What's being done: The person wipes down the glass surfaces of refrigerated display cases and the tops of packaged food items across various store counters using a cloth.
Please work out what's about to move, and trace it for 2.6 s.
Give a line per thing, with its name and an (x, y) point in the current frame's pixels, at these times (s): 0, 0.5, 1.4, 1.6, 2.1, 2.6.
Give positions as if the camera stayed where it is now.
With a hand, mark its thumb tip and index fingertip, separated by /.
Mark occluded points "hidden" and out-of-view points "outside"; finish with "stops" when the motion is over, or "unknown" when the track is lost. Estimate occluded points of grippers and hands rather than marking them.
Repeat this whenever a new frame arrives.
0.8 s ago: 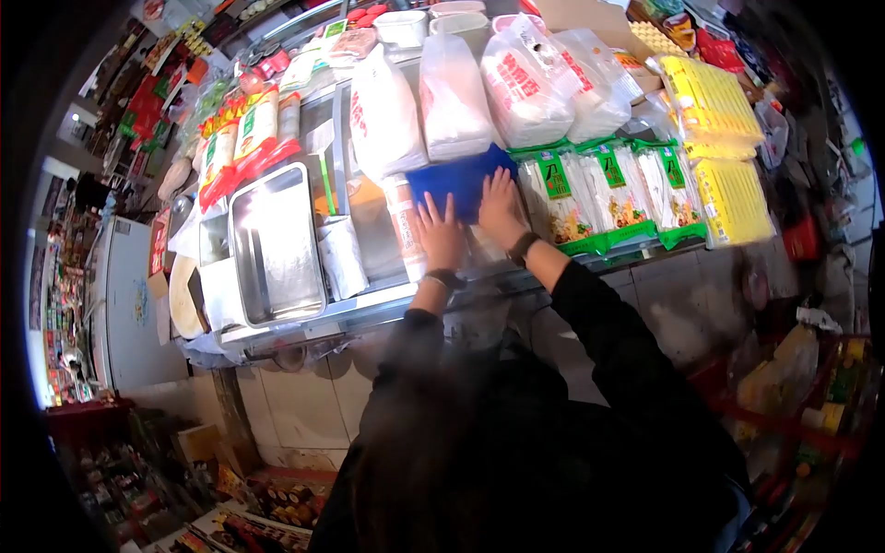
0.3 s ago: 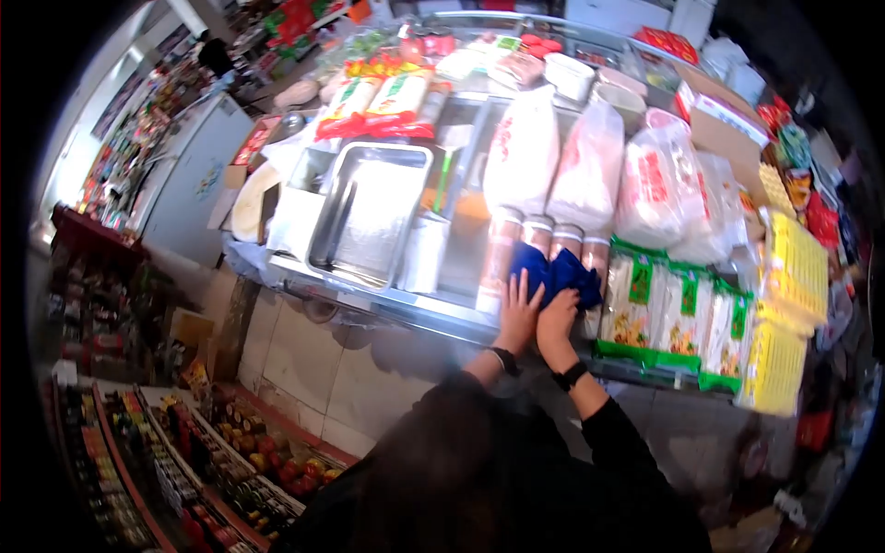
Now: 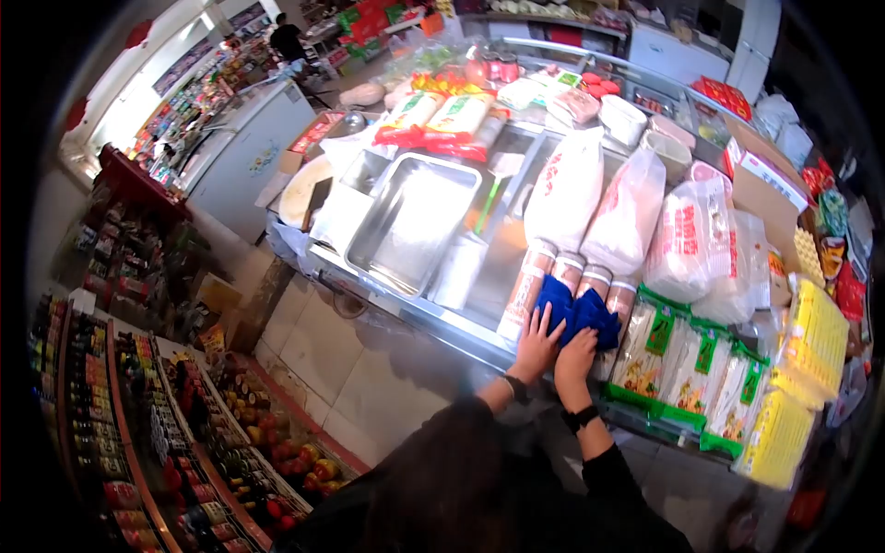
blue cloth: (577, 311) (548, 381) (268, 442) (253, 426) (221, 329) (197, 305)
left hand: (557, 340)/(565, 318) (517, 407)/(528, 393) (251, 431)/(264, 429) (243, 414)/(256, 415) (214, 332)/(218, 332) (192, 307)/(193, 303)
right hand: (577, 342)/(590, 327) (564, 386)/(562, 373) (278, 439)/(261, 422) (255, 422)/(237, 409) (221, 323)/(225, 323) (194, 299)/(201, 297)

